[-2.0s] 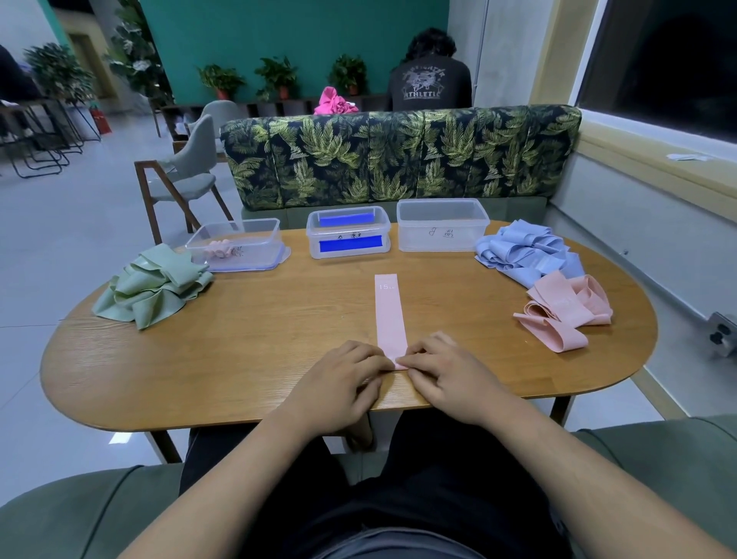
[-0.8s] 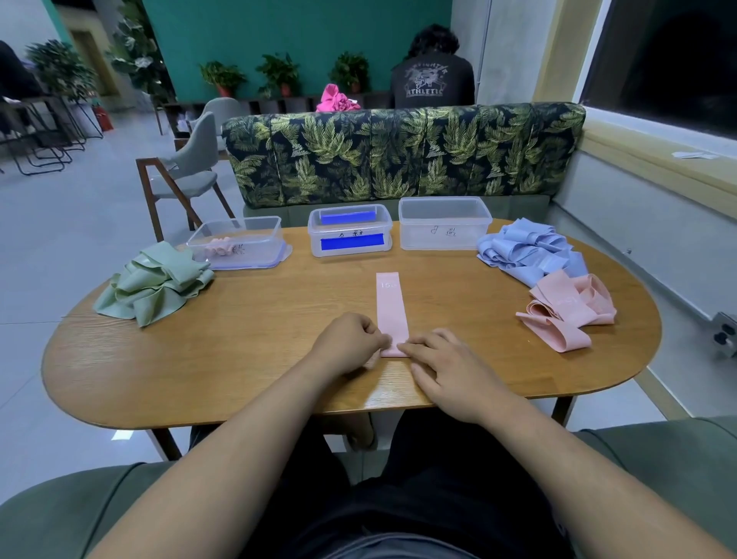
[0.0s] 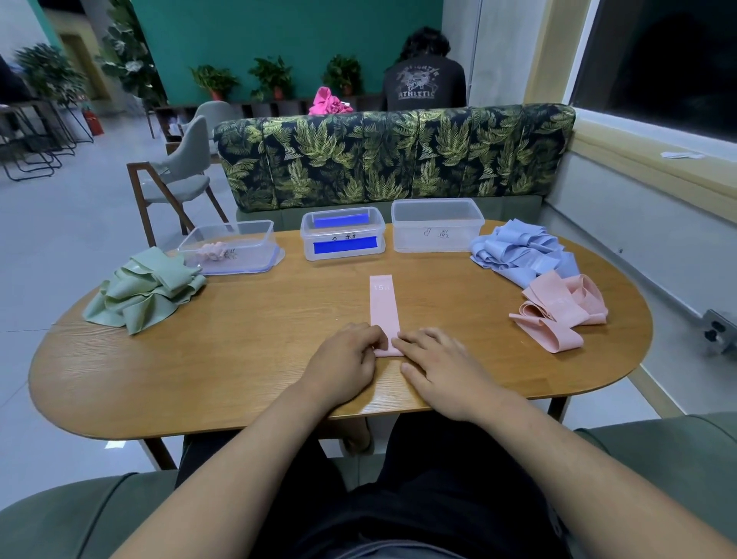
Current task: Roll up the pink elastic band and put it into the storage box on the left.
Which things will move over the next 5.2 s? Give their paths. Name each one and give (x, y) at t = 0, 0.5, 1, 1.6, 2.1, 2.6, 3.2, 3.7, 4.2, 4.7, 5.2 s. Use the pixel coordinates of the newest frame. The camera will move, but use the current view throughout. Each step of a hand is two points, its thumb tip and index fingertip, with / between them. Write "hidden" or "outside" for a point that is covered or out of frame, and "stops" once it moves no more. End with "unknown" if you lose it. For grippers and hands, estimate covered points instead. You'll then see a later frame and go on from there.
pink elastic band: (383, 316) (384, 313) (384, 310) (381, 309) (380, 304) (380, 302) (379, 302) (379, 299) (378, 296) (378, 292) (380, 289)
left hand: (365, 352)/(382, 350) (369, 348)/(385, 342) (357, 318)/(363, 324) (373, 322)/(363, 329) (372, 325)/(376, 316) (367, 333)/(373, 327) (371, 329)/(370, 324) (371, 321)/(373, 315) (366, 324)/(378, 313) (367, 321)/(380, 308) (382, 297)/(377, 299)
right hand: (403, 362)/(393, 337) (419, 355)/(399, 349) (394, 345)/(398, 339) (392, 338)/(398, 338) (392, 327)/(391, 331) (395, 322)/(396, 329) (394, 321)/(388, 318) (398, 320)/(390, 314) (402, 316)/(389, 305) (410, 319)/(388, 305) (418, 312)/(403, 294)

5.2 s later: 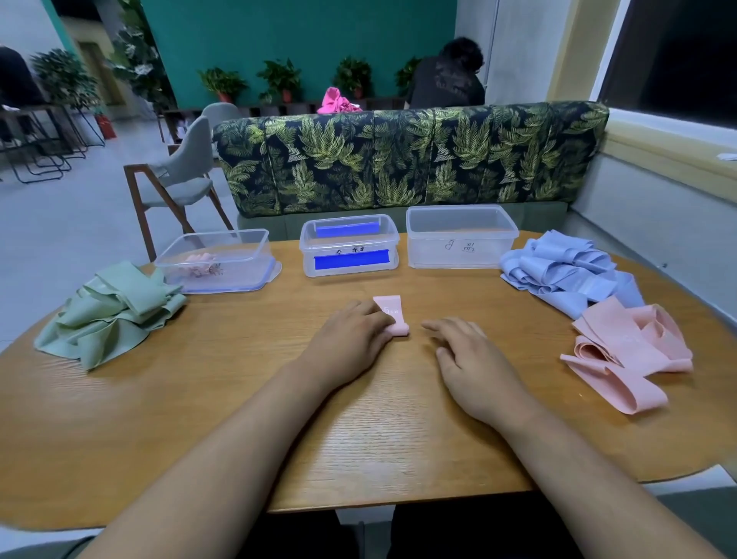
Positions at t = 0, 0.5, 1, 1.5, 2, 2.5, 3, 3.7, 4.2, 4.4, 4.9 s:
pink elastic band: (393, 317) (391, 362) (390, 359) (393, 353) (396, 344) (409, 354) (415, 343) (410, 340) (407, 342) (407, 346) (404, 349)
left hand: (396, 329)/(389, 329) (389, 381)/(389, 375) (382, 376)/(383, 352) (374, 381)/(392, 358) (383, 352)/(396, 333) (408, 355)/(405, 326) (407, 352)/(401, 321) (430, 373)/(411, 308) (423, 365)/(409, 315) (418, 365)/(409, 320) (418, 371)/(408, 320)
right hand: (442, 349)/(423, 325) (441, 352)/(419, 340) (429, 374)/(407, 374) (428, 366)/(400, 355) (438, 352)/(415, 335) (420, 363)/(411, 343) (424, 348)/(414, 334) (423, 340)/(402, 338) (418, 337)/(398, 341) (412, 346)/(395, 347) (411, 354)/(395, 348)

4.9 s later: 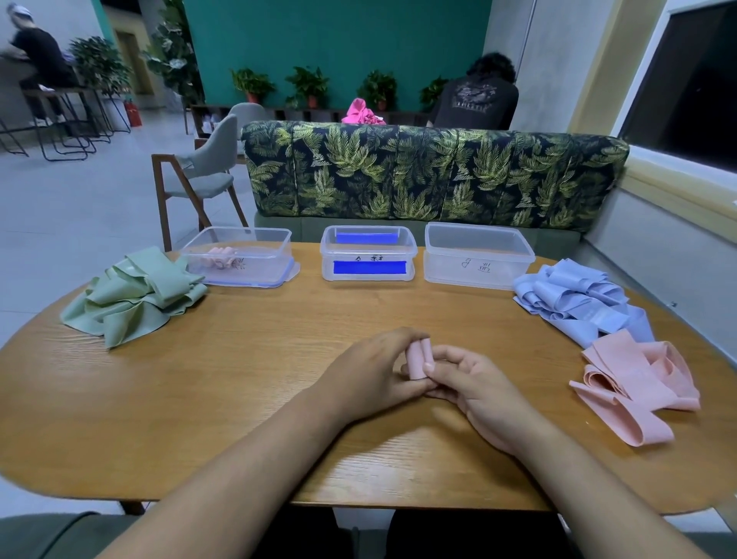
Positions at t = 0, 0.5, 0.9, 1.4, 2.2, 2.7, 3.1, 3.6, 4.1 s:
pink elastic band: (419, 358) (418, 361) (418, 367) (404, 355) (273, 273) (236, 241) (237, 257) stops
left hand: (432, 381)/(425, 331) (430, 376)/(424, 348) (429, 368)/(419, 364) (415, 373)/(412, 331) (279, 284)/(270, 255) (214, 276)/(206, 253) stops
right hand: (426, 364)/(411, 357) (421, 368)/(408, 359) (420, 368)/(405, 365) (411, 355)/(395, 356) (266, 272)/(270, 264) (235, 239)/(241, 232) (245, 250)/(244, 252) (242, 253)/(246, 257) (230, 255)/(240, 257)

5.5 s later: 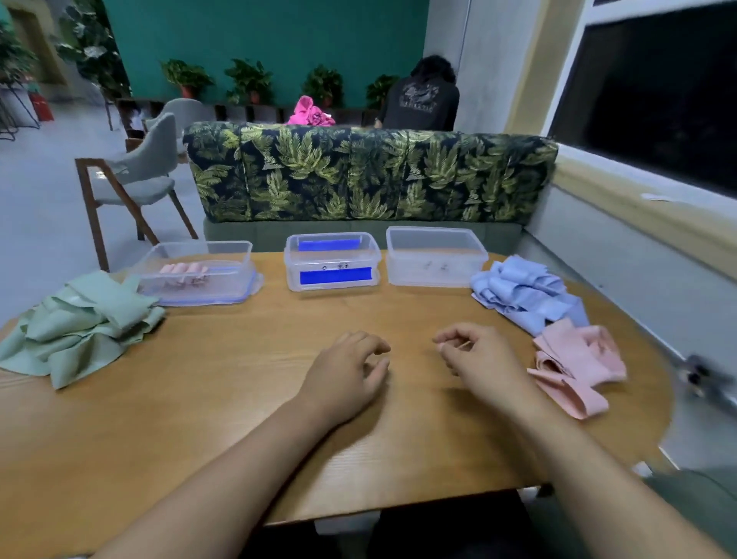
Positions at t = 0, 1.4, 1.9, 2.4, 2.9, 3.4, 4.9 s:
pink elastic band: (569, 391) (354, 369) (351, 384) (378, 379) (379, 378) (381, 379) (386, 392)
left hand: (385, 359)/(387, 354) (348, 333)/(351, 315) (318, 352)/(330, 339) (338, 354)/(343, 343) (345, 344)/(348, 325) (351, 406)/(353, 386) (391, 472)/(383, 448)
right hand: (443, 348)/(435, 346) (373, 283)/(371, 287) (386, 315)/(375, 309) (386, 324)/(369, 313) (409, 372)/(394, 363) (408, 418)/(404, 411) (408, 465)/(406, 457)

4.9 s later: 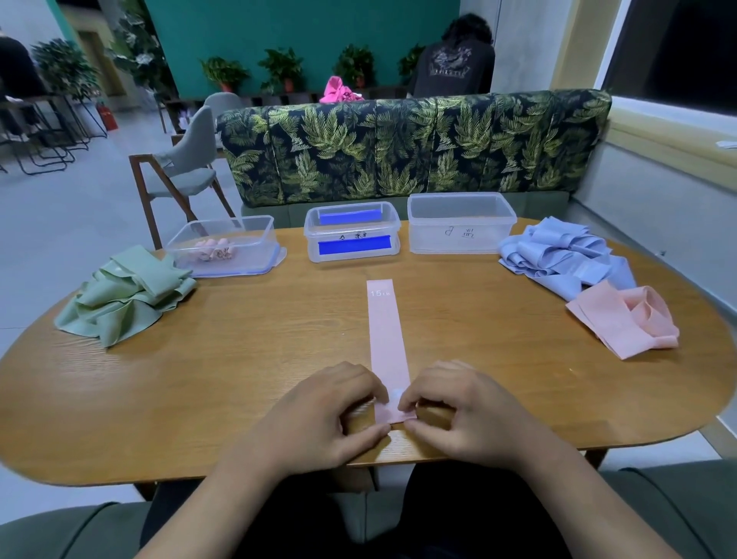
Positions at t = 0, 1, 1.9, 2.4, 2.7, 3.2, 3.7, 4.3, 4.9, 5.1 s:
pink elastic band: (388, 348) (386, 346) (386, 349) (385, 346) (385, 345) (386, 341) (385, 338) (385, 338) (384, 332) (384, 330)
left hand: (389, 423)/(384, 402) (382, 412)/(387, 406) (383, 423)/(388, 417) (389, 416)/(391, 412) (387, 416)/(389, 403) (375, 410)/(387, 397) (376, 398)/(386, 387) (363, 385)/(390, 379) (364, 378)/(382, 375) (363, 379)/(380, 372)
right hand: (409, 419)/(407, 412) (413, 411)/(408, 411) (408, 420)/(405, 421) (408, 408)/(395, 406) (415, 409)/(393, 409) (410, 404)/(394, 398) (414, 400)/(396, 394) (414, 399)/(393, 390) (408, 384)/(391, 367) (405, 379)/(391, 361)

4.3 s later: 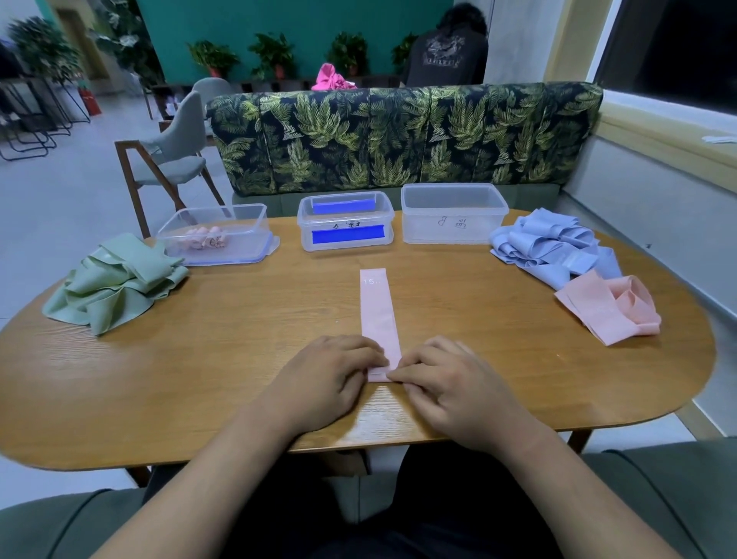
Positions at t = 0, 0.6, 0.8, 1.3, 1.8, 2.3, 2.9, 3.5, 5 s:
pink elastic band: (379, 325) (378, 319) (378, 317) (378, 315) (377, 310) (377, 306) (376, 300) (376, 290) (373, 276)
left hand: (357, 370)/(384, 364) (358, 363)/(376, 361) (357, 365)/(374, 359) (365, 359)/(374, 357) (361, 358)/(371, 346) (362, 352)/(370, 332) (357, 335)/(368, 319) (372, 317)/(374, 307) (365, 299)/(364, 290)
right hand: (407, 383)/(387, 375) (402, 369)/(384, 353) (399, 364)/(385, 347) (409, 374)/(387, 361) (406, 364)/(387, 342) (404, 348)/(389, 323) (411, 329)/(387, 325) (406, 275)/(381, 277) (389, 284)/(385, 279)

